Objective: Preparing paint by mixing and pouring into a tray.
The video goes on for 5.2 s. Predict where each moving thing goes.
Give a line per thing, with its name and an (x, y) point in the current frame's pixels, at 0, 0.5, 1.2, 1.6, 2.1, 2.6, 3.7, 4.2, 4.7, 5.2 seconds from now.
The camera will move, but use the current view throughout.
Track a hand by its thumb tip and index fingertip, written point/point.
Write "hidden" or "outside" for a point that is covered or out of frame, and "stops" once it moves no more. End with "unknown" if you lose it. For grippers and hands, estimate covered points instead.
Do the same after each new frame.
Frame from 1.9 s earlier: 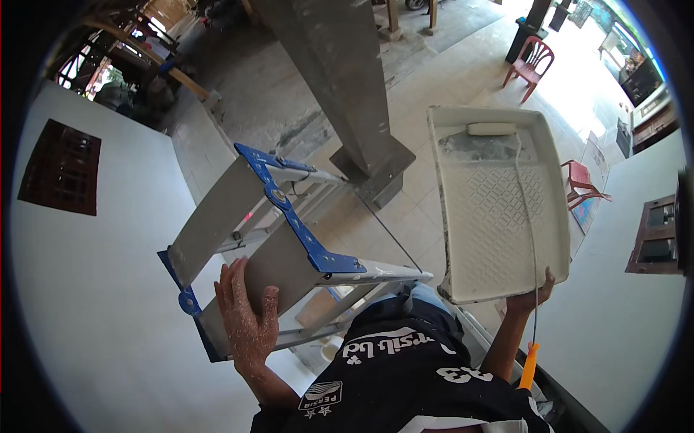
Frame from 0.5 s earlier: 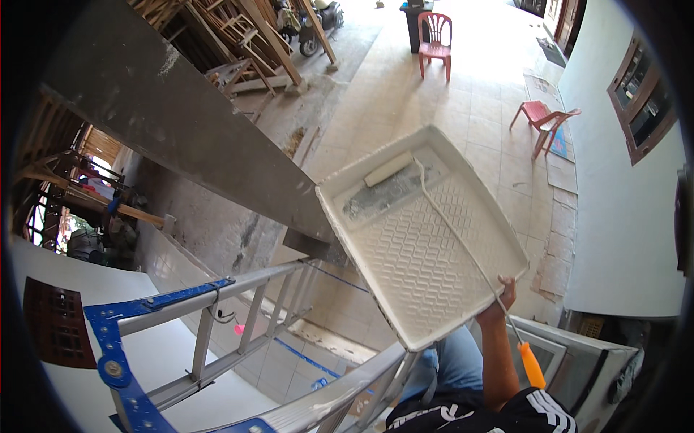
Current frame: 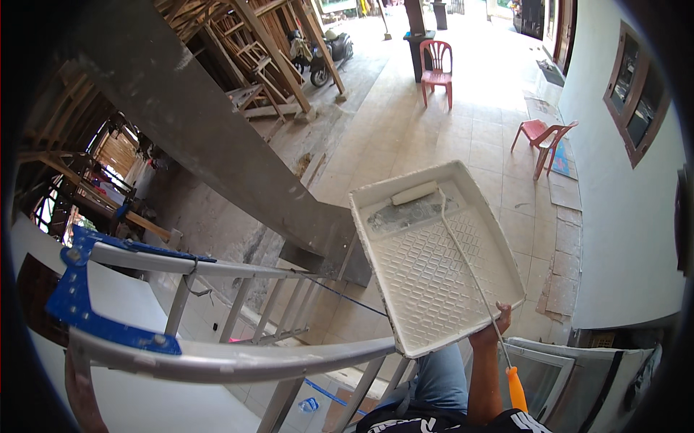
white paint tray: (437, 258) (445, 254) (450, 248) (444, 248) (441, 253) (455, 246) (446, 242) (452, 245) (465, 233) (470, 261)
paint roller with orange handle: (473, 279) (479, 280) (485, 271) (483, 266) (477, 273) (486, 271) (481, 255) (488, 259) (505, 245) (501, 251)
left hand: (87, 370)/(78, 342) (265, 389)/(241, 371) (251, 389)/(239, 390) (193, 390)/(176, 391) (109, 311)/(95, 310) (269, 374)/(234, 342) (283, 398)/(269, 397) (255, 359)/(237, 367) (246, 314)/(226, 313) (266, 330)/(253, 321)
right hand: (502, 304)/(492, 289) (504, 314)/(495, 291) (505, 303)/(499, 286) (505, 298)/(500, 286) (500, 298)/(491, 287) (506, 301)/(499, 282) (509, 281)/(497, 270) (511, 287)/(502, 271) (532, 264)/(522, 249) (527, 294)/(529, 277)

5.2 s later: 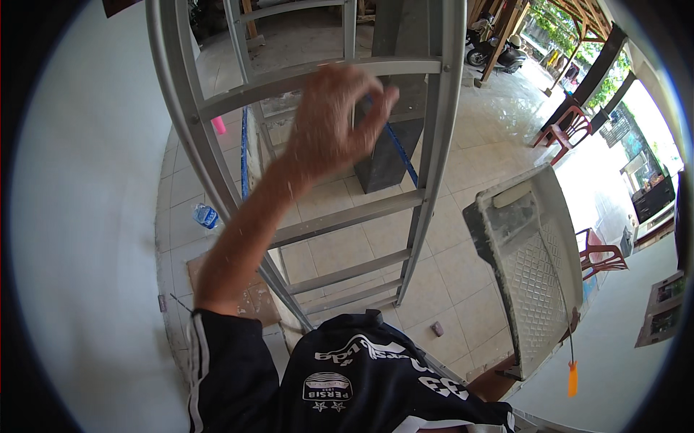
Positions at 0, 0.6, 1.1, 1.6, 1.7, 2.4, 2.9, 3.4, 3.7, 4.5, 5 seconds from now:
white paint tray: (529, 265) (479, 270) (413, 261) (306, 340) (268, 328) (195, 341) (175, 325) (182, 294) (193, 283) (187, 276) (190, 276)
paint roller with orange handle: (557, 279) (506, 254) (440, 196) (305, 242) (277, 257) (237, 323) (231, 319) (272, 297) (286, 275) (258, 273) (249, 264)
left hand: (398, 111)/(382, 94) (391, 262)/(395, 265) (310, 352)/(316, 323) outside outside/(195, 414) (206, 407)/(205, 388) (183, 376)/(182, 365) (195, 335)/(193, 324) (208, 313)/(206, 304) (204, 308)/(202, 303) (212, 302)/(208, 300)
right hand: (546, 331)/(556, 320) (542, 282)/(541, 271) (495, 193)/(484, 188) (357, 211)/(346, 209) (322, 225)/(305, 232) (249, 320)/(223, 313) (326, 203)/(327, 204) (328, 197)/(339, 186) (368, 201)/(378, 185) (329, 192)/(341, 199) (332, 190)/(344, 200)

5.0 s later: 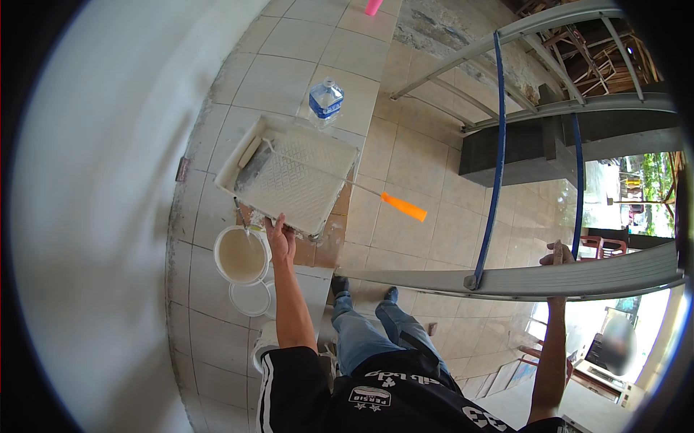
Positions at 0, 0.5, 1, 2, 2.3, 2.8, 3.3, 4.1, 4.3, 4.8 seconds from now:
white paint tray: (288, 176) (285, 182) (304, 184) stops
paint roller with orange handle: (331, 175) (322, 175) (349, 183) stops
aluminium stepladder with blue top: (531, 200) (531, 200) (531, 200) (531, 200) (531, 200) (531, 200) (531, 200) (545, 28) (523, 31) (501, 29)
left hand: (284, 216)/(272, 205) (290, 215)/(282, 210) (302, 231)/(290, 232) (397, 285)/(396, 275) (432, 294)/(423, 289) (521, 282)/(511, 274) (548, 264)/(540, 254) (518, 274)/(510, 263) (510, 293)/(503, 284) (539, 303)/(527, 301)
right hand: (559, 241)/(549, 248) (555, 240)/(548, 245) (558, 241)/(548, 248) (490, 307)/(482, 302) (476, 338)/(465, 342) (475, 341)/(468, 343) (504, 335)/(501, 337) (609, 204)/(604, 203) (636, 158)/(628, 157) (547, 58)/(533, 60)

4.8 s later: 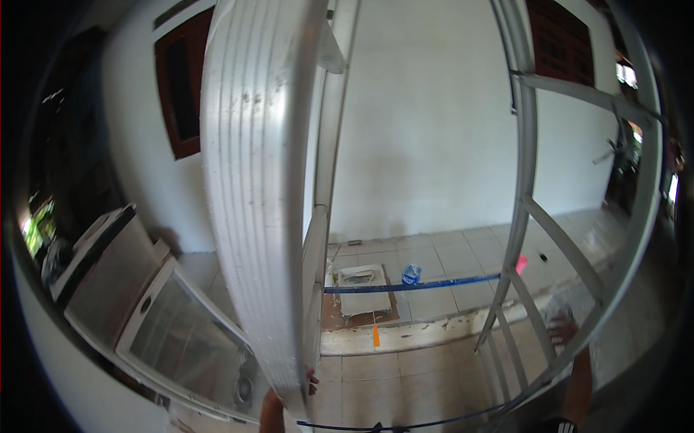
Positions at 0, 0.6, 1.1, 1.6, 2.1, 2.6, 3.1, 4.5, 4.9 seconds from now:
aluminium stepladder with blue top: (412, 216) (412, 272) (397, 307) (344, 378) outside outside hidden hidden hidden
left hand: (308, 369)/(310, 370) (319, 362)/(317, 365) (313, 402)/(308, 402) outside unknown
right hand: (564, 315)/(554, 319) (525, 301)/(533, 306) (517, 294)/(526, 296) (483, 299)/(493, 300) (431, 337)/(443, 335) (343, 426)/(357, 417) outside outside outside

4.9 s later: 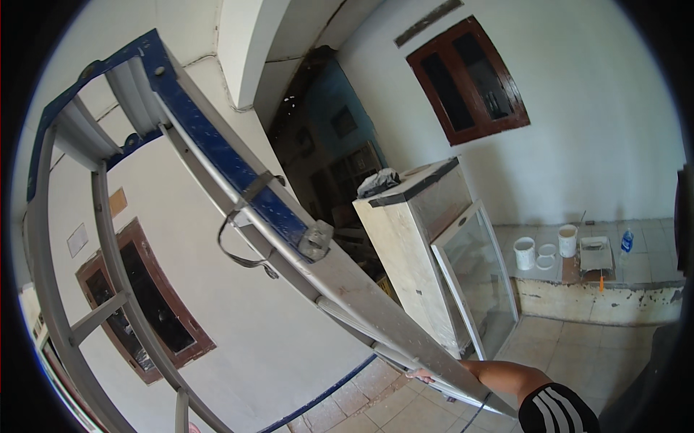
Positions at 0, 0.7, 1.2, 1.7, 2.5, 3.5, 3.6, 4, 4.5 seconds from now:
aluminium stepladder with blue top: (222, 271) (428, 395) stops
left hand: (314, 404)/(309, 405) outside (491, 427)/(489, 429) (522, 368)/(520, 372) (517, 353)/(515, 357) (525, 283)/(525, 288) (526, 283)/(526, 287) (525, 292)/(524, 298) (525, 273)/(524, 278)
right hand: (428, 348)/(433, 352) (565, 406)/(563, 410) (598, 406)/(595, 411) (595, 418)/(592, 421) (613, 326)/(612, 331) (588, 224)/(589, 219) (587, 220)/(588, 215) (586, 236)/(587, 239) (578, 228)/(579, 230)

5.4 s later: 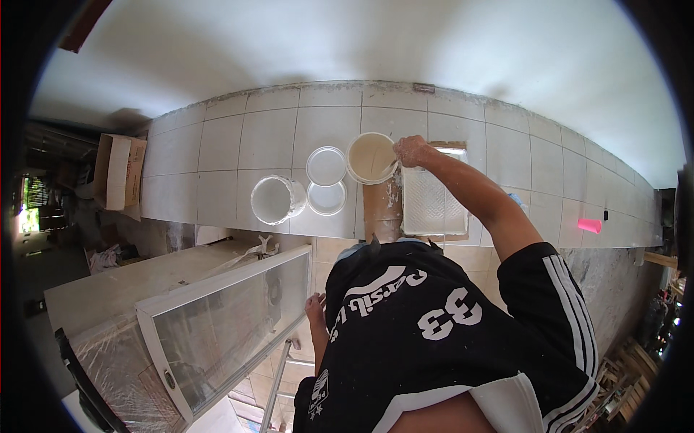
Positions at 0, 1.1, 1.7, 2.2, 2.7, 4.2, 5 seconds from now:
thin paint stirring stick: (391, 163) (383, 148) (381, 166) (391, 153) (381, 157) (369, 141) (363, 153)
left hand: (316, 292)/(316, 293) (326, 300)/(327, 301) (324, 299)/(327, 300) (325, 300)/(326, 299) (325, 302)/(327, 303) (317, 308)/(321, 309) (320, 312)/(323, 313)
right hand: (402, 157)/(403, 155) (390, 157)/(388, 152) (387, 160)/(387, 157) (393, 148)/(393, 147) (389, 165)/(388, 161) (369, 146)/(368, 143) (371, 154)/(369, 151)

